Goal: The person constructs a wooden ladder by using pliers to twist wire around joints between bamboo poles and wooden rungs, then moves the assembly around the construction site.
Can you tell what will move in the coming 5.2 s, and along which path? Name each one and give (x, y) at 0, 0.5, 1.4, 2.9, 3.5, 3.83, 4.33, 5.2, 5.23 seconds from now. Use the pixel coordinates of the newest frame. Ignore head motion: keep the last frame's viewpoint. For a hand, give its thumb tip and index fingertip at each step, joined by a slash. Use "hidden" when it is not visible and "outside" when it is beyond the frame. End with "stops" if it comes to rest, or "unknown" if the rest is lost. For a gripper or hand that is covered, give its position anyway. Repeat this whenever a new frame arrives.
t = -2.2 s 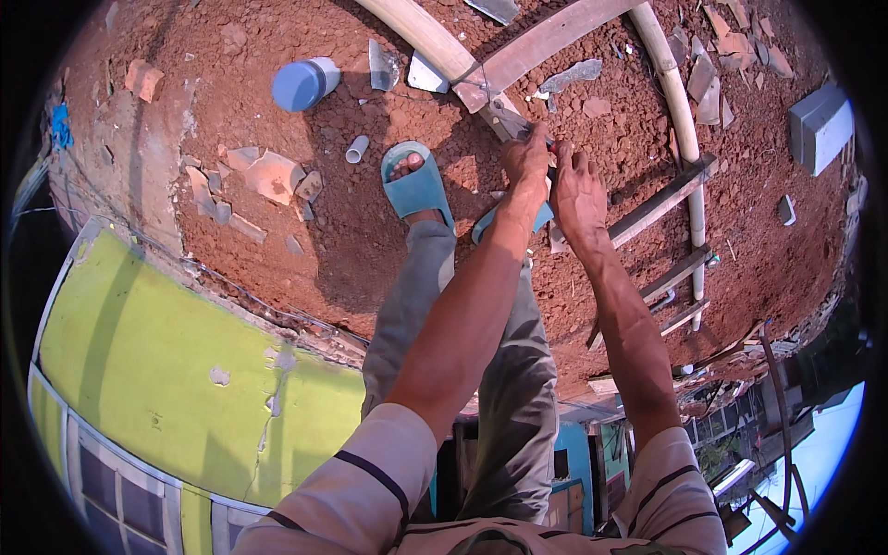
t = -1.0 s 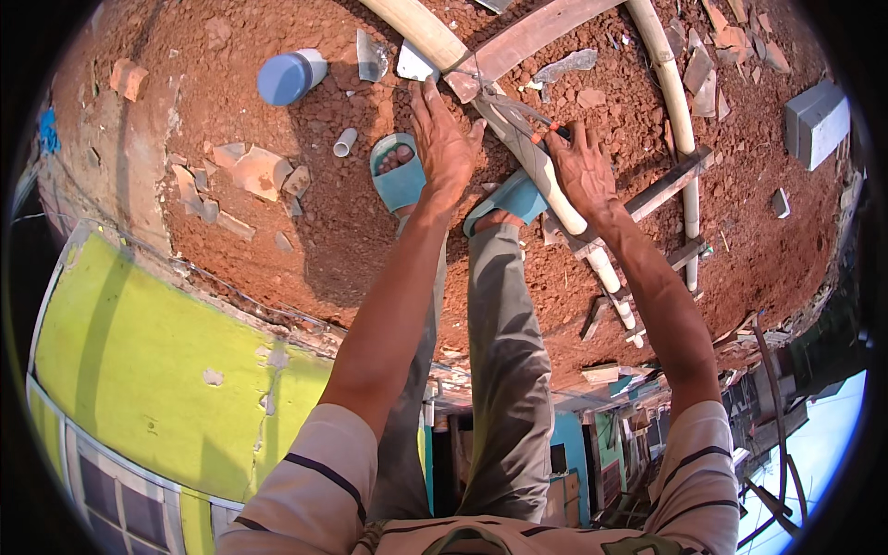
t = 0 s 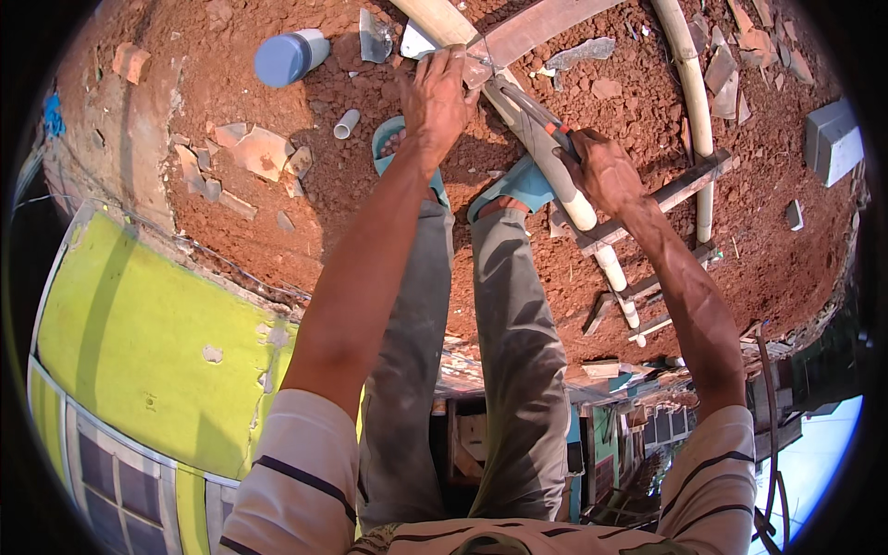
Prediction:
bamboo ladder with wooden rungs: (662, 200) (662, 200) (662, 200) (662, 200) (662, 200) (662, 200) (662, 200) (699, 212) (700, 213)
pliers with black and orange handles: (547, 122) (538, 143) (567, 94) (541, 136) (550, 133) (552, 117) (543, 126) (585, 293) (581, 293)
left hand: (471, 89)/(459, 47) (468, 98)/(451, 62) (482, 98)/(459, 63) (509, 111)/(483, 96) (552, 95)/(559, 107) (550, 87)/(555, 96) (465, 88)/(458, 49) (513, 82)/(504, 36) (522, 74)/(514, 25)
right hand: (565, 151)/(575, 145) (548, 150)/(536, 164) (618, 110)/(597, 76) (558, 153)/(541, 155) (569, 154)/(553, 152) (587, 142)/(590, 121) (547, 167)/(563, 170) (575, 297)/(566, 300) (568, 303)/(561, 307)

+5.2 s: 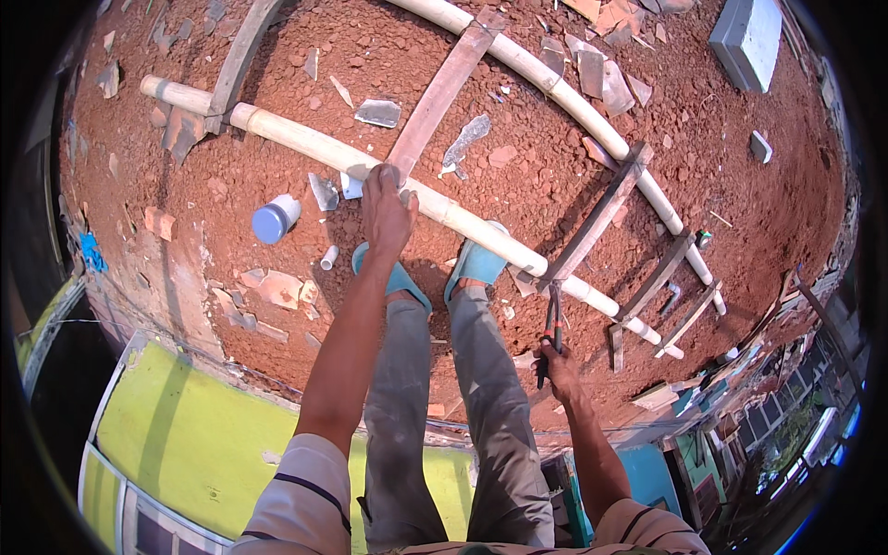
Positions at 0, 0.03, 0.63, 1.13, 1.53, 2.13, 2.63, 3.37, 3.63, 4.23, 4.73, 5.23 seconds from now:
bamboo ladder with wooden rungs: (599, 218) (600, 218) (605, 239) (591, 254) (596, 257) (621, 240) (650, 194) (659, 94) (657, 78) (682, 131) (687, 89) hidden
pliers with black and orange handles: (554, 333) (552, 335) (587, 308) (585, 266) (590, 271) (611, 251) (641, 209) (660, 134) (660, 119) (694, 136) (719, 118) hidden
left hand: (411, 195)/(389, 166) (415, 186)/(393, 154) (402, 184)/(383, 162) (376, 207)/(360, 188) (374, 213)/(355, 198) (345, 220)/(328, 202) (318, 239)/(302, 224) (300, 331)/(267, 308) (300, 328)/(269, 309) (361, 355)/(333, 335) (321, 333)/(268, 307) (307, 22)/(263, 62)
right hand: (543, 340)/(539, 345) (542, 347)/(539, 353) (559, 317)/(569, 323) (560, 280)/(583, 279) (570, 288)/(589, 287) (589, 270)/(610, 269) (620, 242)/(641, 234) (649, 172)/(666, 158) (652, 161)/(666, 151) (683, 168)/(680, 158) (703, 149)/(699, 153) unknown

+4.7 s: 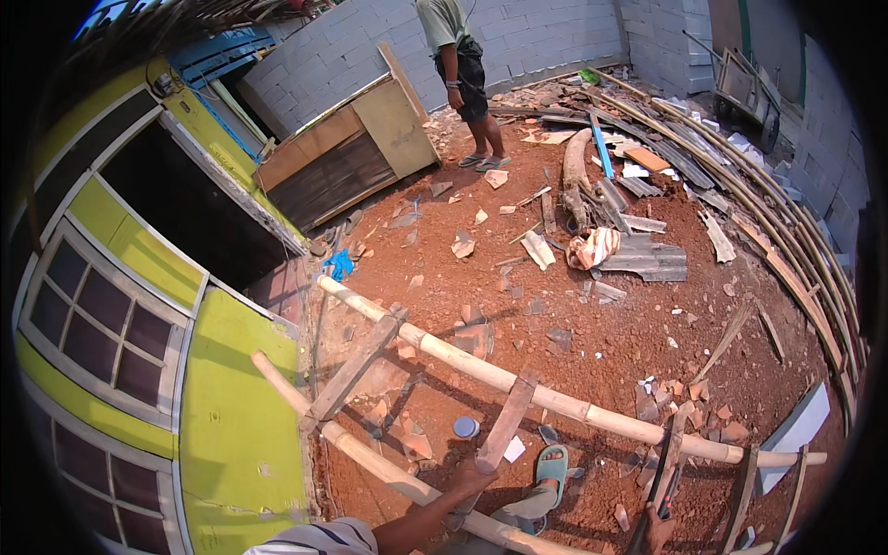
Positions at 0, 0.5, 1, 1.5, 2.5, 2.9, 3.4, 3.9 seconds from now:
bamboo ladder with wooden rungs: (663, 479) (802, 421) hidden (810, 340) (712, 406) (699, 399) (713, 415) (713, 415)
pliers with black and orange handles: (672, 493) (803, 425) hidden (834, 325) (731, 418) (659, 534) (602, 500) (534, 525)
left hand: (499, 472)/(480, 452) (580, 425)/(562, 410) (683, 376)/(661, 363) (644, 396)/(625, 386) (583, 399)/(576, 392) (587, 383)/(578, 380) (588, 479)/(580, 482) (544, 518)/(537, 519)
right hand: (653, 502)/(655, 508) (781, 442)/(781, 454) unknown

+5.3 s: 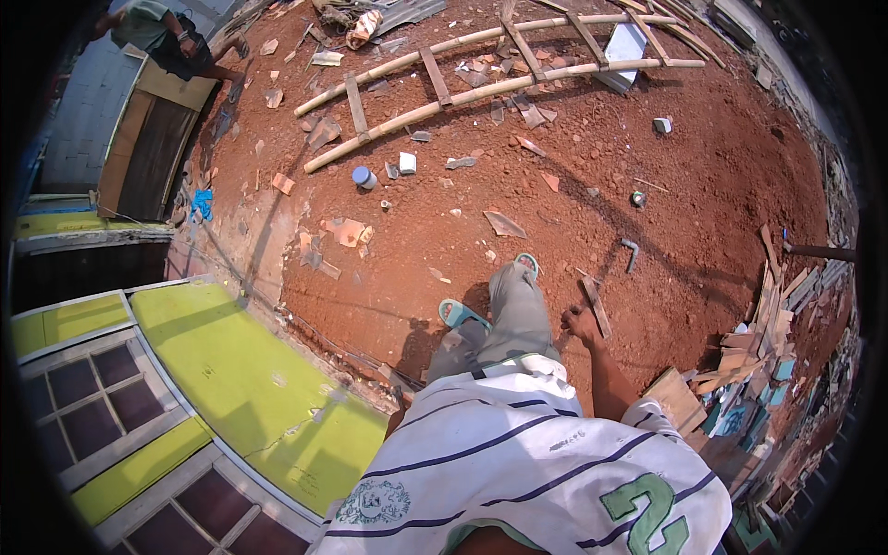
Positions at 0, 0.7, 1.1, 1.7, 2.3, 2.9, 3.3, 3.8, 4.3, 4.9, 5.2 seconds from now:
pliers with black and orange handles: hidden (461, 291) (463, 259) (465, 222) (520, 220) (569, 219) (527, 189) (467, 153) (493, 153) (485, 235) (512, 236)
left hand: (408, 406)/(409, 411) (475, 295)/(471, 304) (490, 301)/(491, 305) (475, 225)/(469, 231) (522, 296)/(523, 309) (581, 217)/(583, 221) (600, 222)/(606, 230) (460, 139)/(465, 145) (496, 145)/(499, 155) (483, 226)/(490, 228) (509, 227)/(517, 226)
right hand: (564, 313)/(563, 317) (659, 290)/(654, 293) (627, 298)/(623, 302) (638, 160)/(637, 165) (655, 189)/(653, 193) (638, 76)/(639, 81) (596, 63)/(598, 68) (550, 37)/(555, 44) (523, 34)/(528, 40) (433, 167)/(433, 168) (391, 209)/(386, 212)

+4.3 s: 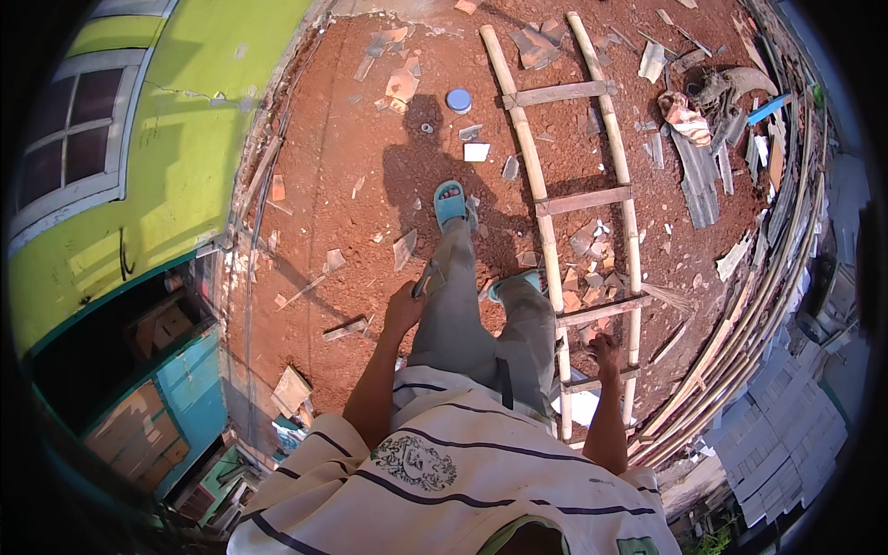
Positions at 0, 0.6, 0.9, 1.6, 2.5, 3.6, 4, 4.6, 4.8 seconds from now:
pliers with black and orange handles: (420, 284) (363, 257) (363, 282) (362, 187) (431, 305) (435, 362) (436, 329) (484, 277) (492, 292)
long thin piece of wire: hidden hidden hidden (405, 147) (488, 298) hidden hidden hidden hidden
left hand: (426, 291)/(421, 289) (370, 255)/(370, 261) (371, 279)/(372, 287) (375, 178)/(378, 183) (419, 318)/(425, 315) (427, 375)/(435, 360) (420, 334)/(441, 315) (458, 283)/(472, 273) (470, 297)/(485, 282)
right hand: (600, 334)/(595, 335) (466, 185)/(468, 183) (442, 124)/(442, 117) (406, 148)/(402, 152) (496, 301)/(489, 292) (567, 367)/(570, 358) (558, 374)/(563, 368) (566, 395)/(574, 389) (579, 389)/(587, 384)

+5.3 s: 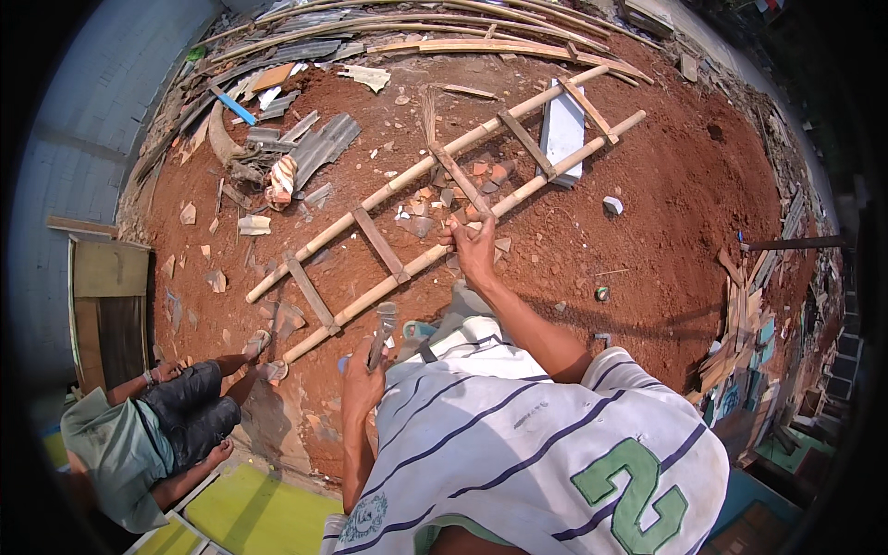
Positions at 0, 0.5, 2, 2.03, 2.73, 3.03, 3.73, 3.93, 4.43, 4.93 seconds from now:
pliers with black and orange handles: (380, 337) (303, 363) (455, 278) (480, 281) (624, 175) (613, 121) (582, 149) (574, 147) (578, 154) (579, 152)
long thin piece of wire: hidden hidden (646, 268) (653, 247) (671, 183) (677, 169) (647, 164) (623, 164) stops
left hand: (387, 350)/(381, 344) (305, 379)/(295, 360) (458, 295)/(464, 274) (475, 297)/(482, 276) (609, 172)/(615, 164) (617, 126)/(612, 124) (583, 146)/(585, 149) stops
right hand: (454, 222)/(459, 217) (420, 311)/(418, 309) (650, 263)/(637, 274) (663, 237)/(651, 252) (689, 179)/(685, 182) (696, 171)/(690, 173) (650, 163)/(646, 165) (626, 163)/(623, 165) stops

